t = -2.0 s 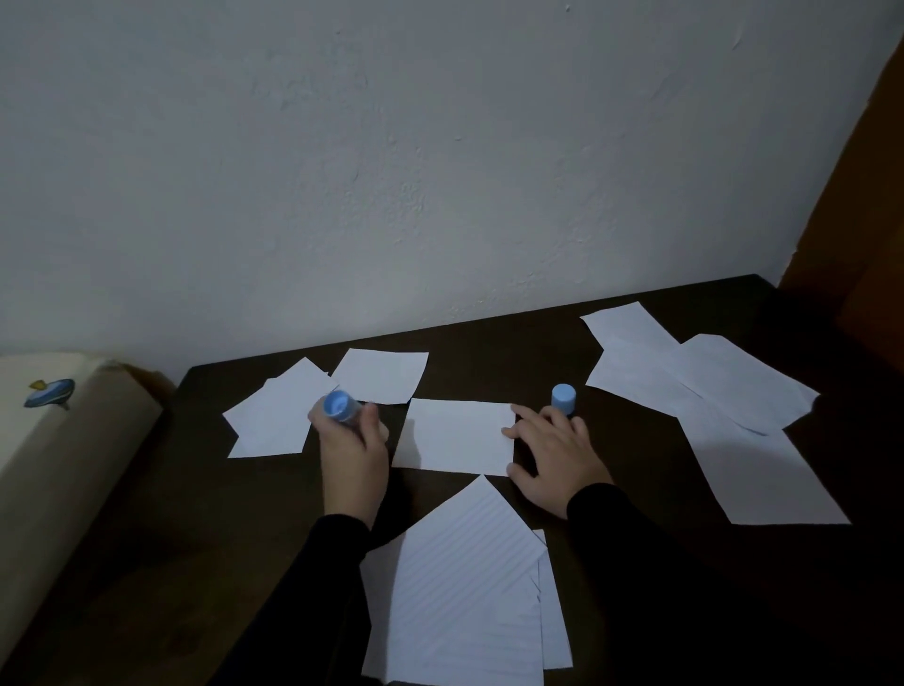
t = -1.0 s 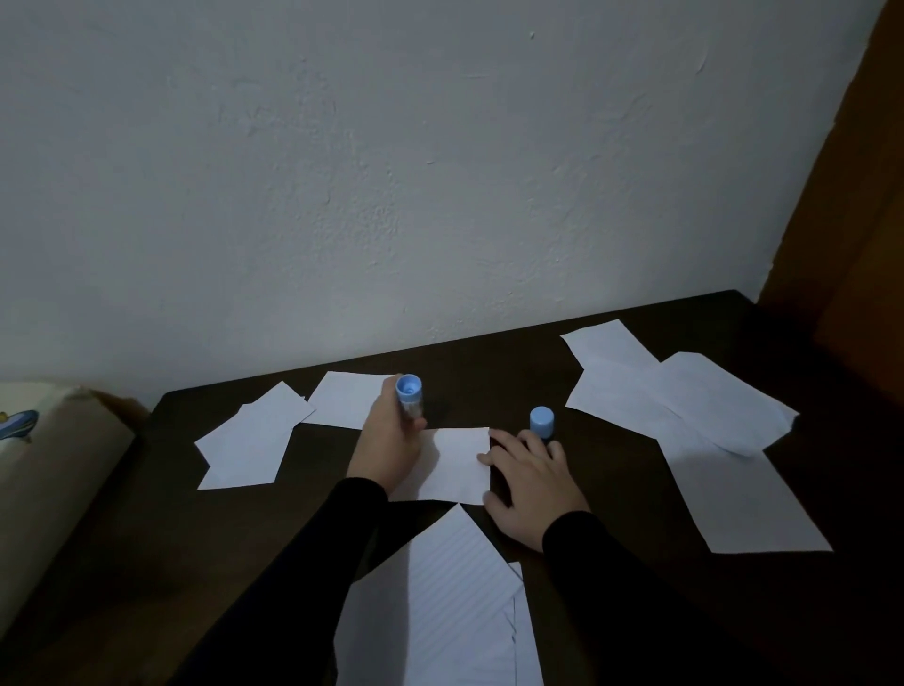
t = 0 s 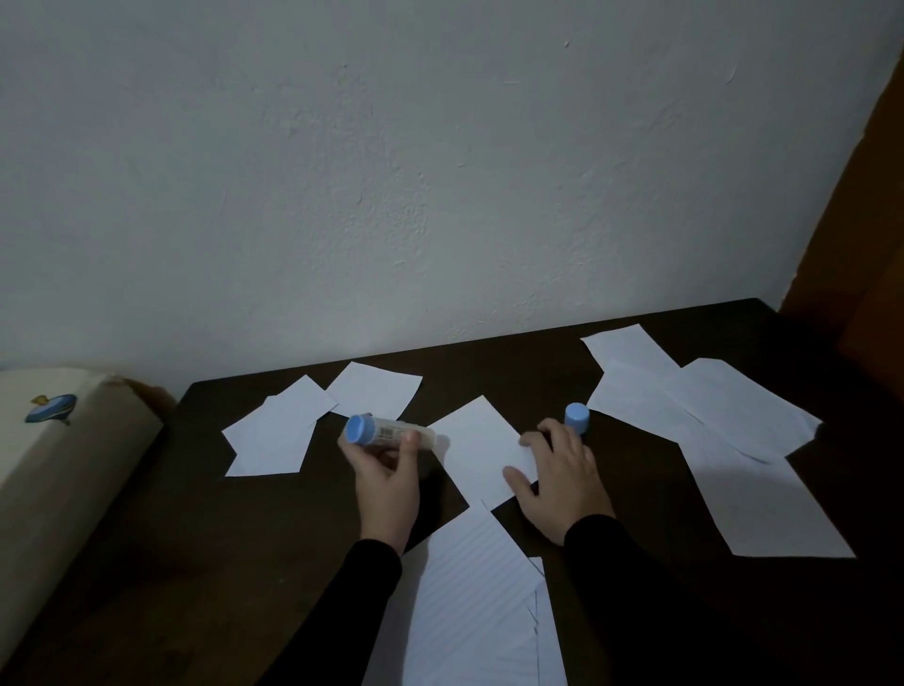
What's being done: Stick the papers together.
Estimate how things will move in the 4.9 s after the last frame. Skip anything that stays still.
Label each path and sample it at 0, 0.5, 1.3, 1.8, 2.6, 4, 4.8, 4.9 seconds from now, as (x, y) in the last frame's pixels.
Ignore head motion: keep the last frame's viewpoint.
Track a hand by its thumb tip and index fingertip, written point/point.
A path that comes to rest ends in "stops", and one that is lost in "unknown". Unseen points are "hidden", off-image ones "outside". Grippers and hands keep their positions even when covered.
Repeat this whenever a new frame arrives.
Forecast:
blue and white glue stick: (393, 433) (472, 443) (442, 433) (430, 392) (459, 376) (369, 439) stops
white rectangular paper piece: (482, 451) (490, 438) (489, 437) (484, 455) (488, 454) (471, 439) (516, 477) (516, 477)
left hand: (415, 434)/(371, 409) (494, 455)/(466, 413) (457, 454)/(443, 411) (455, 398)/(421, 368) (471, 395)/(455, 357) (389, 457)/(355, 435) (480, 465)/(461, 435) (480, 465)/(461, 435)
right hand: (509, 462)/(517, 433) (528, 462)/(519, 431) (518, 468)/(517, 441) (498, 472)/(510, 430) (498, 473)/(515, 424) (508, 473)/(517, 454) (714, 445)/(723, 422) (720, 431)/(737, 407)

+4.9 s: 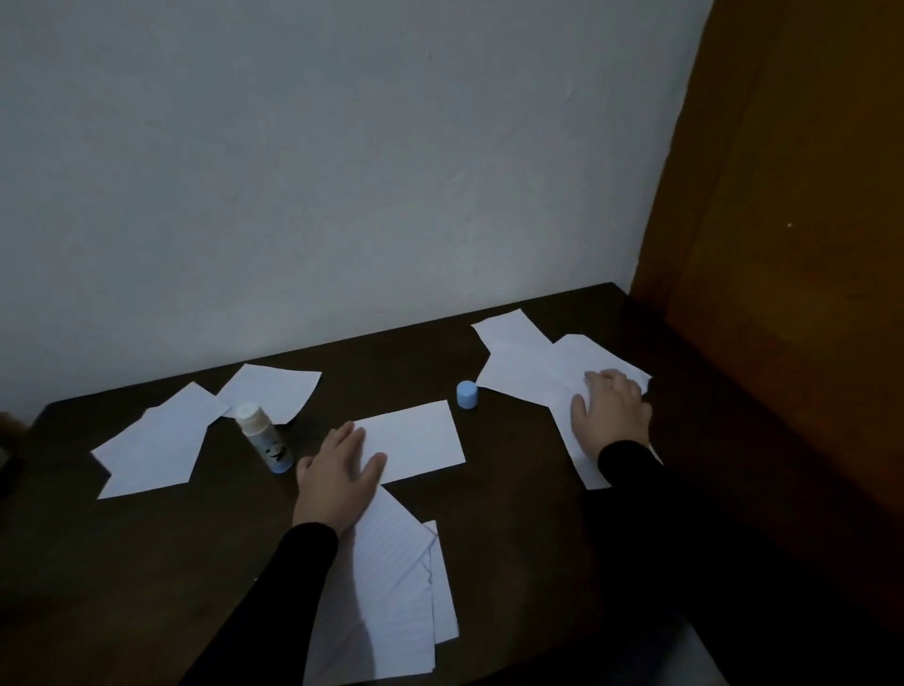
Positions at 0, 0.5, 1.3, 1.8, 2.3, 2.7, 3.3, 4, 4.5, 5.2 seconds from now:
lined paper piece with uneven edge: (596, 366) (586, 365) (521, 343) (387, 426) (391, 427) (400, 439) (396, 443) (396, 435) stops
left hand: (379, 448)/(361, 423) (381, 447)/(361, 424) (382, 447)/(364, 424) (346, 435)/(353, 442) (347, 440)/(334, 425) (358, 443)/(361, 442) (358, 432)/(357, 421) (389, 430)/(364, 407) (388, 446)/(357, 410) (389, 451)/(386, 408)
right hand: (579, 393)/(592, 373) (583, 389)/(602, 365) (554, 352)/(559, 325) (405, 415)/(404, 388) (437, 411)/(446, 424) (445, 418)/(454, 430) (407, 435)/(400, 413) (406, 428)/(407, 396) (403, 441)/(429, 397) (390, 447)/(392, 407)

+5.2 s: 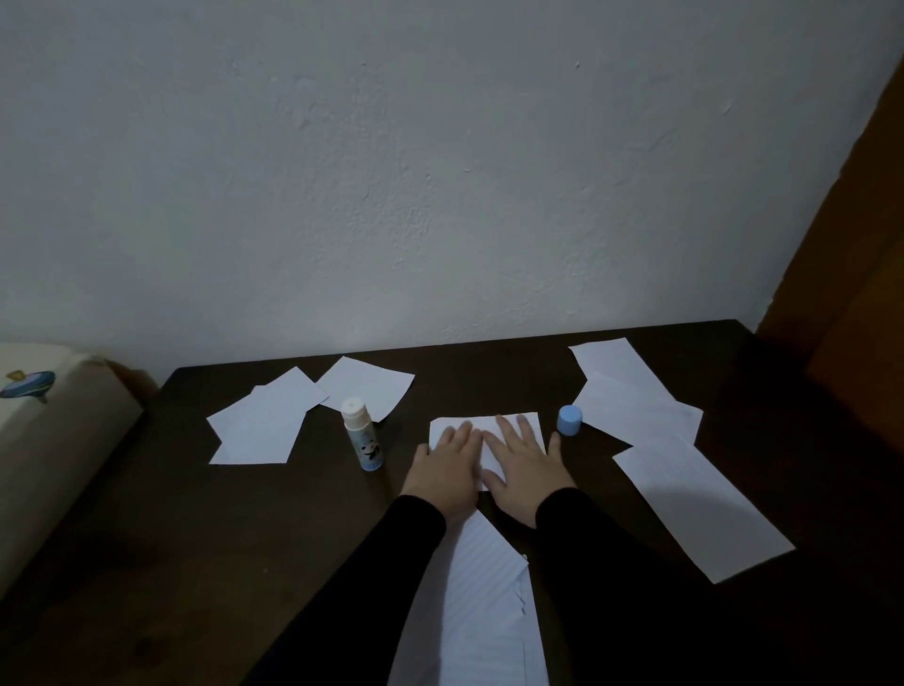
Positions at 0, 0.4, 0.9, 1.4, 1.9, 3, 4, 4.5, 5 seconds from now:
blue and white glue stick: (363, 436) (363, 436) (363, 436) (339, 481) (315, 496) (274, 422) (356, 420) (367, 416) (386, 418)
lined paper piece with uneven edge: (486, 446) (483, 453) (484, 455) (479, 418) (459, 521) (477, 550) stops
small white paper piece: (364, 385) (364, 385) (364, 385) (364, 385) (364, 385) (373, 395) (435, 433) (436, 428) (436, 424)
left hand: (479, 468)/(478, 422) (460, 471)/(439, 427) (376, 463)/(330, 437) (397, 542)/(344, 502) (380, 554)/(324, 509) (290, 442)/(272, 443) (383, 433)/(359, 416) (373, 424)/(359, 408) (355, 404)/(389, 410)
right hand: (480, 464)/(484, 422) (482, 468)/(524, 412) (486, 466)/(525, 414) (498, 437)/(505, 402) (477, 539)/(483, 473) (368, 448)/(375, 414) (461, 451)/(459, 428) (466, 451)/(460, 416) (462, 451)/(465, 409)

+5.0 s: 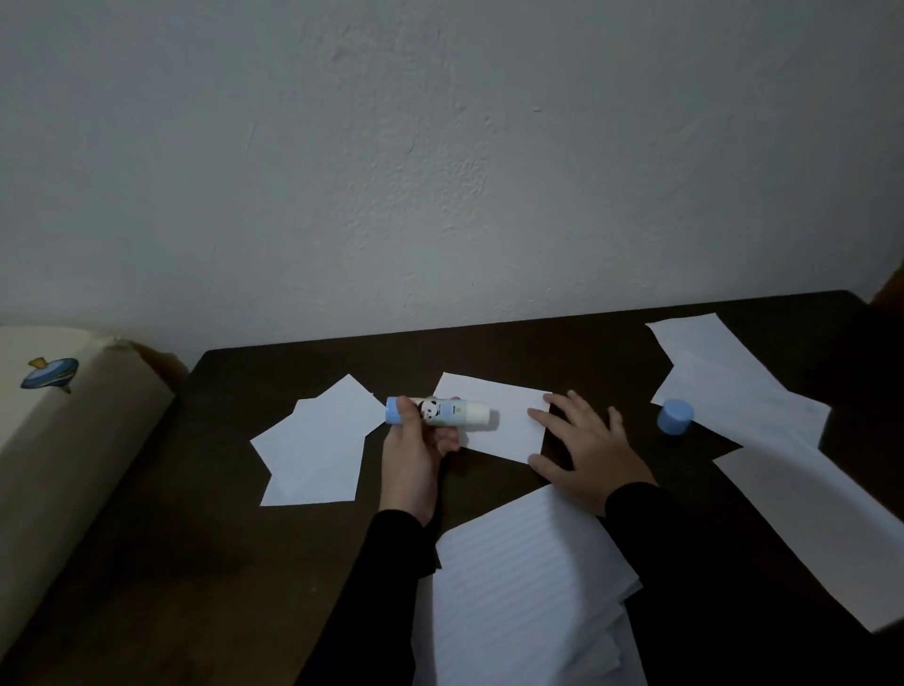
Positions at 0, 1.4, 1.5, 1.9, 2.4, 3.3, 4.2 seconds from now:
blue and white glue stick: (441, 413) (490, 404) (482, 403) (437, 391) (376, 414) (537, 367) (470, 354)
left hand: (405, 397)/(442, 402) (507, 420)/(492, 383) (496, 415)/(475, 375) (447, 405)/(412, 361) (396, 404)/(338, 407) (548, 380)/(533, 341) (470, 371)/(460, 336)
right hand: (527, 449)/(527, 400) (526, 451)/(524, 401) (526, 452)/(524, 401) (525, 451)/(524, 401) (526, 456)/(528, 410) (536, 454)/(539, 422) (533, 454)/(540, 428)

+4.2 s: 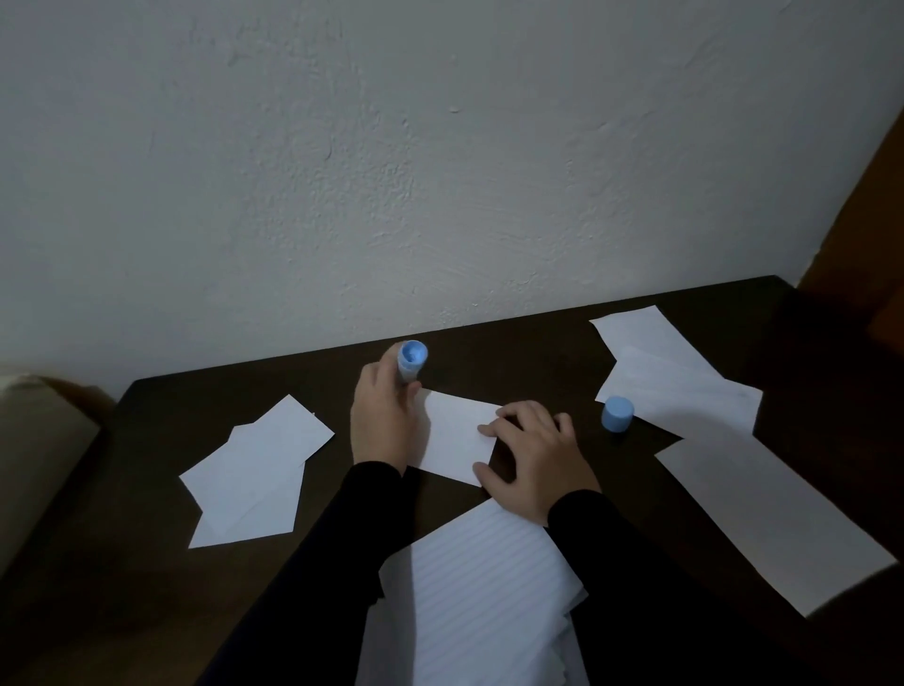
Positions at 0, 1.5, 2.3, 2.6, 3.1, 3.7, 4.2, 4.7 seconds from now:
blue and white glue stick: (410, 365) (448, 420) (351, 406) (355, 406) (389, 405) (440, 414) (446, 420) (390, 402)
small white paper piece: (446, 434) (468, 401) (488, 405) (542, 396) (487, 416) (468, 411) (471, 411) (462, 415)
left hand: (411, 383)/(399, 347) (465, 437)/(445, 400) (377, 409)/(342, 393) (377, 405)/(341, 392) (412, 408)/(381, 390) (462, 434)/(433, 397) (463, 434)/(444, 393) (409, 411)/(359, 375)
right hand: (477, 465)/(486, 436) (465, 462)/(474, 418) (470, 459)/(491, 431) (510, 455)/(522, 418) (503, 445)/(503, 411) (483, 451)/(466, 416) stops

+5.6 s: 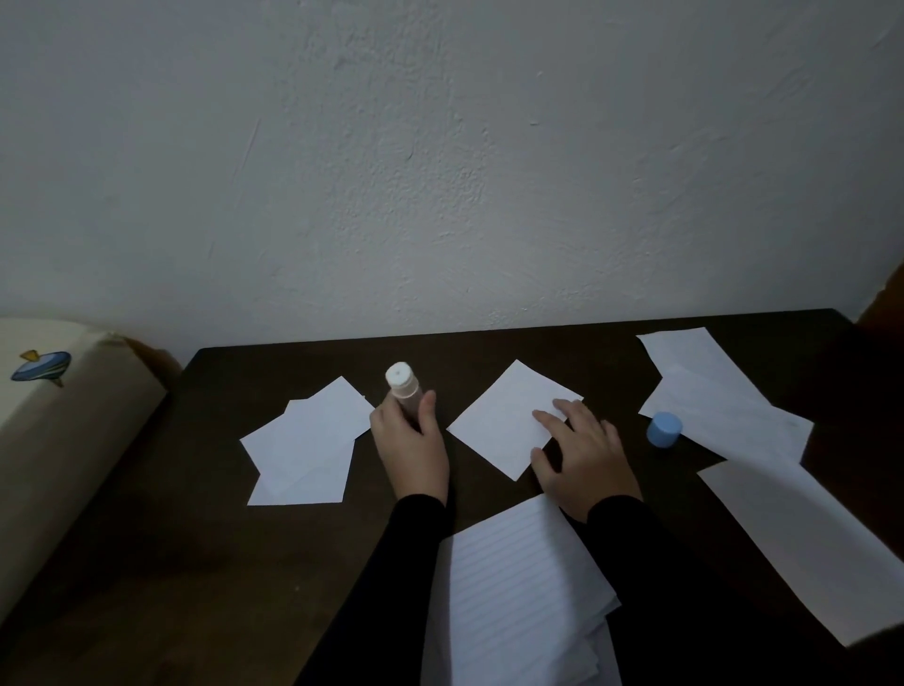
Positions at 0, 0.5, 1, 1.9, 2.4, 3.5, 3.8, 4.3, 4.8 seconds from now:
small white paper piece: (514, 417) (531, 433) (586, 486) (609, 496) (581, 501) (581, 501) (581, 501) hidden hidden
lined rectangular paper piece: (814, 545) (814, 545) (814, 545) (785, 495) (638, 431) (531, 425) (530, 437) (532, 447) (531, 447)
left hand: (427, 393)/(416, 396) (442, 409)/(432, 414) (522, 460)/(494, 417) (513, 466)/(490, 426) (504, 454)/(493, 430) (477, 442)/(452, 393) (480, 446)/(490, 441) stops
right hand: (534, 450)/(537, 415) (518, 457)/(550, 441) (616, 494)/(620, 476) (773, 523)/(834, 494) (666, 429)/(655, 391) (591, 429)/(595, 420) (593, 434)/(593, 430) (594, 438)/(597, 434) (598, 438)/(602, 431)

